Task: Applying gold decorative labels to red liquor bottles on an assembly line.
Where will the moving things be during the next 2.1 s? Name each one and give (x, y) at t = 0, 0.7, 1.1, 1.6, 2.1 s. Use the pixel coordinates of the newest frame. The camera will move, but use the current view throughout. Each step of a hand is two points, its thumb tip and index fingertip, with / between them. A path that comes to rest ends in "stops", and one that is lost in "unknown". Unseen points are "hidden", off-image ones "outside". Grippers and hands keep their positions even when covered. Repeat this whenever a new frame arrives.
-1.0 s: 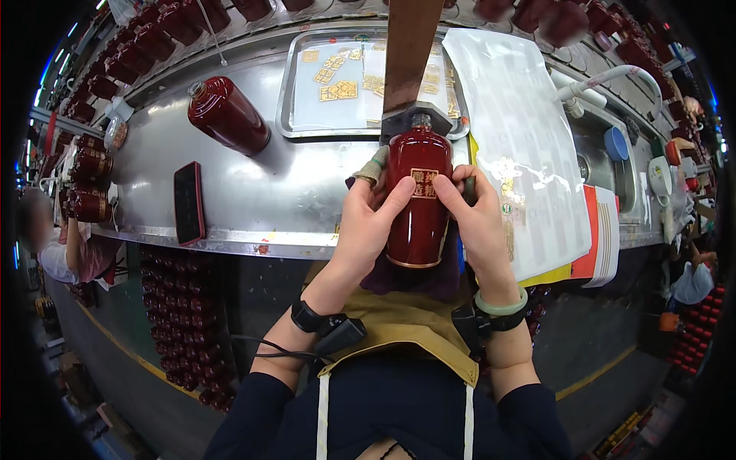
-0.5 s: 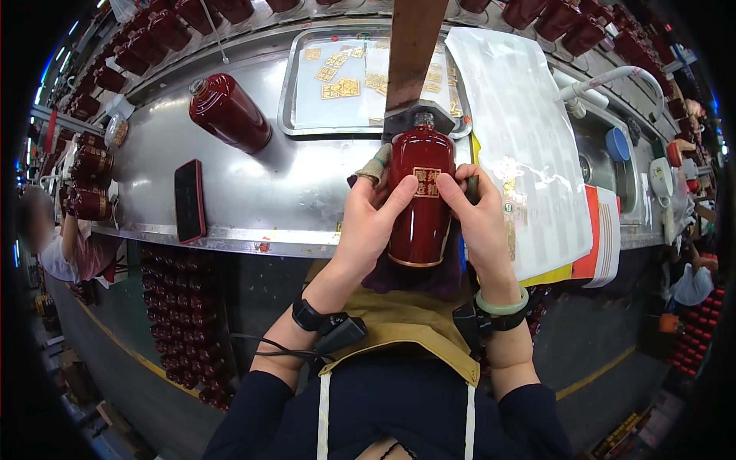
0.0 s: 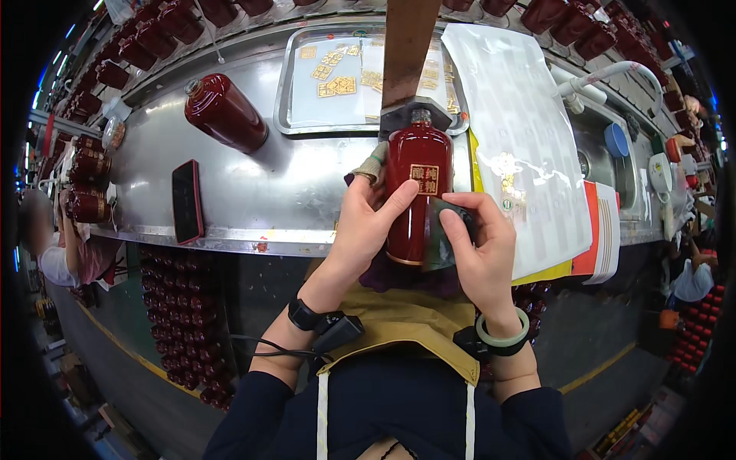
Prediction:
dark flat squeegee: (445, 231) (441, 235) (440, 235) (457, 209) (471, 184)
left hand: (415, 183)/(393, 147) (416, 182)/(396, 147) (414, 180)/(394, 148) (384, 160)/(390, 143) (413, 172)/(392, 142)
right hand: (448, 213)/(449, 202) (441, 214)/(446, 204) (441, 215)/(447, 202) (470, 166)/(468, 160) (434, 177)/(450, 170)

